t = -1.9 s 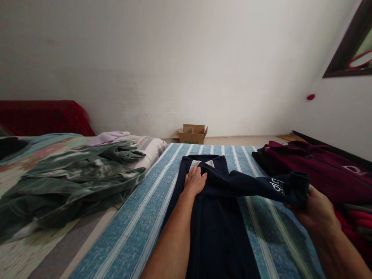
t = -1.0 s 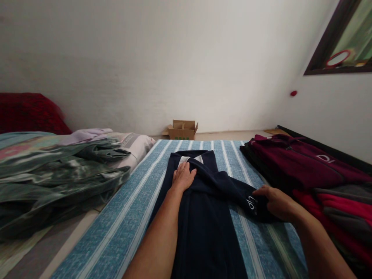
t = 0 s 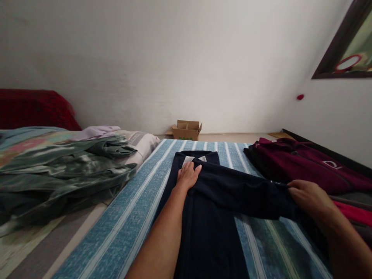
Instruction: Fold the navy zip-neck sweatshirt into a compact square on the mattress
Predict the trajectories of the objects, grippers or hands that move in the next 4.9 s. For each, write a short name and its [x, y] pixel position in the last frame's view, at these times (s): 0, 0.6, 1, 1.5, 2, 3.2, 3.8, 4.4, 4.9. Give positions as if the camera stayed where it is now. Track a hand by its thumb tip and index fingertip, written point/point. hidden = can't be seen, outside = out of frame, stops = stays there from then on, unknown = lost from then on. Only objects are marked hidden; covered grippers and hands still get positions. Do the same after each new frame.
left hand: [200, 166]/[196, 166] [202, 170]/[200, 165] [207, 173]/[206, 168] [212, 180]/[209, 168] [215, 184]/[210, 169] unknown

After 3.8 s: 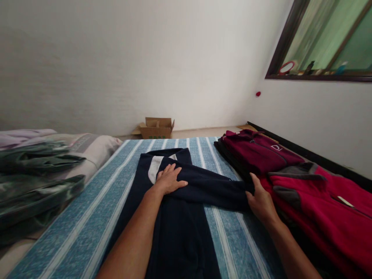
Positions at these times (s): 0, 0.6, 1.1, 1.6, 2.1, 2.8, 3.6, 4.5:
navy zip-neck sweatshirt: [177, 206] [178, 208] [178, 208] [177, 213] [177, 213] [176, 213] [169, 211] [168, 223]
right hand: [249, 190]/[251, 172] [227, 199]/[224, 194] [228, 194]/[230, 200] [230, 199]/[230, 195] [227, 191]/[231, 184] [233, 188]/[236, 189] [139, 275]/[134, 271] outside

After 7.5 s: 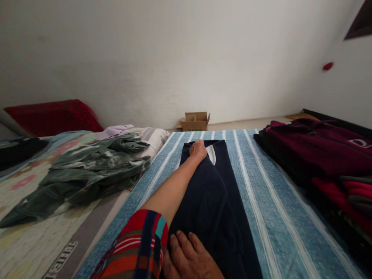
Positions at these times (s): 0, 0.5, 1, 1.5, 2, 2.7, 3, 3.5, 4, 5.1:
navy zip-neck sweatshirt: [210, 205] [211, 206] [211, 208] [205, 206] [204, 204] [206, 204] [207, 204] [207, 214] [207, 221] [206, 237]
left hand: [203, 147]/[204, 145] [210, 181]/[201, 168] [210, 182]/[202, 169] [212, 186]/[202, 171] unknown
right hand: [165, 274]/[159, 254] outside/[159, 251] outside/[181, 258] [210, 210]/[213, 191] [210, 211]/[213, 192] [209, 210]/[212, 191] [210, 210]/[213, 191] [210, 209]/[214, 190] [212, 210]/[215, 191] [233, 264]/[229, 231]

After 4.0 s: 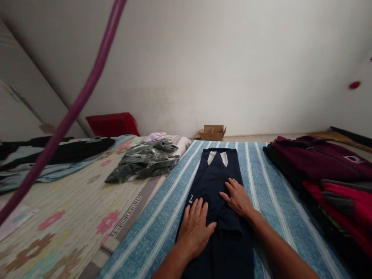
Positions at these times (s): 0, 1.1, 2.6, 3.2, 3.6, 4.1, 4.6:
navy zip-neck sweatshirt: [217, 198] [216, 203] [218, 205] [219, 206] [219, 208] [217, 207] [217, 196]
left hand: [214, 224]/[207, 204] [213, 222]/[207, 203] [201, 214]/[207, 209] [193, 219]/[199, 209] [181, 227]/[186, 220] [190, 207]/[194, 203] [241, 185]/[241, 183]
right hand: [221, 192]/[225, 183] [231, 216]/[232, 204] [249, 210]/[245, 208] [251, 212]/[247, 209] [251, 212]/[247, 211] [249, 211]/[246, 210] [238, 211]/[235, 209]

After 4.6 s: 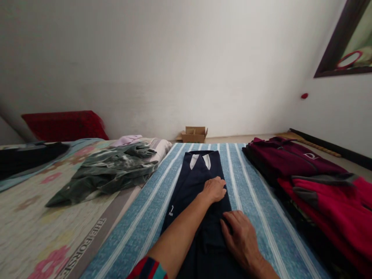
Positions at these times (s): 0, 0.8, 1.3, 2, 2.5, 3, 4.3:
navy zip-neck sweatshirt: [201, 206] [198, 194] [204, 191] [203, 197] [200, 201] [201, 202] [203, 205]
left hand: [226, 191]/[225, 188] [214, 188]/[215, 186] [204, 181]/[205, 172] [208, 182]/[208, 179] [224, 195]/[221, 188] [179, 214]/[172, 215] [195, 205]/[198, 208]
right hand: [224, 222]/[221, 219] [219, 218]/[215, 208] [193, 216]/[189, 209] [225, 186]/[226, 187] [223, 192]/[224, 191] stops

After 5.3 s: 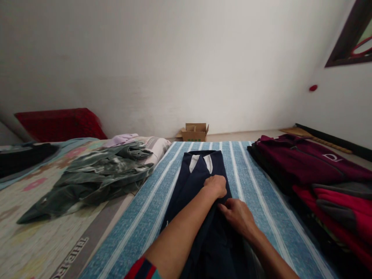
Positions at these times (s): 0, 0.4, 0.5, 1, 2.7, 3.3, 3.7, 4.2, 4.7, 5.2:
navy zip-neck sweatshirt: [203, 208] [200, 204] [200, 202] [205, 202] [204, 208] [207, 214] [209, 231] [206, 234] [206, 231] [206, 234]
left hand: [224, 190]/[222, 186] [220, 190]/[218, 186] [215, 189]/[216, 187] [198, 179]/[195, 176] [209, 188]/[213, 176] [213, 207]/[213, 194] [211, 205]/[216, 198] [211, 221]/[215, 210] outside/[208, 241] outside/[210, 243]
right hand: [220, 204]/[224, 213] [215, 208]/[219, 216] [211, 207]/[216, 214] [196, 220]/[188, 218] [203, 191]/[201, 194] [214, 196]/[206, 211] [215, 233]/[214, 221] [225, 237]/[230, 224] [230, 252]/[235, 232] [231, 251]/[237, 238]

